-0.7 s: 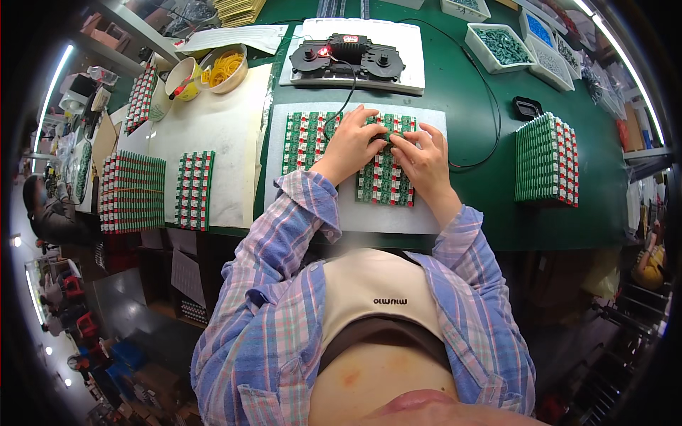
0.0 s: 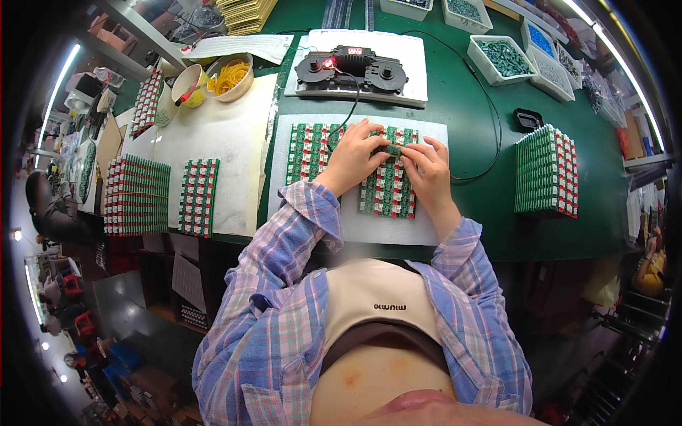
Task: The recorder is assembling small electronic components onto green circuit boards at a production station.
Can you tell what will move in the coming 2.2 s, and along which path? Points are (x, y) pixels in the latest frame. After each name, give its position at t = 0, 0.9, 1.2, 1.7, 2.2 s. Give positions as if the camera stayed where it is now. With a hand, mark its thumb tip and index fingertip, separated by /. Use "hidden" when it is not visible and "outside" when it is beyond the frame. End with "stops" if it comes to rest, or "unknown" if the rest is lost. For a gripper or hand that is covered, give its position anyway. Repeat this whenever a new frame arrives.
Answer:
left hand: (382, 154)/(386, 144) (385, 151)/(388, 142) (385, 140)/(389, 130) stops
right hand: (405, 159)/(403, 151) (407, 155)/(403, 150) (408, 144)/(405, 138) (407, 146)/(403, 139) (401, 149)/(401, 140)

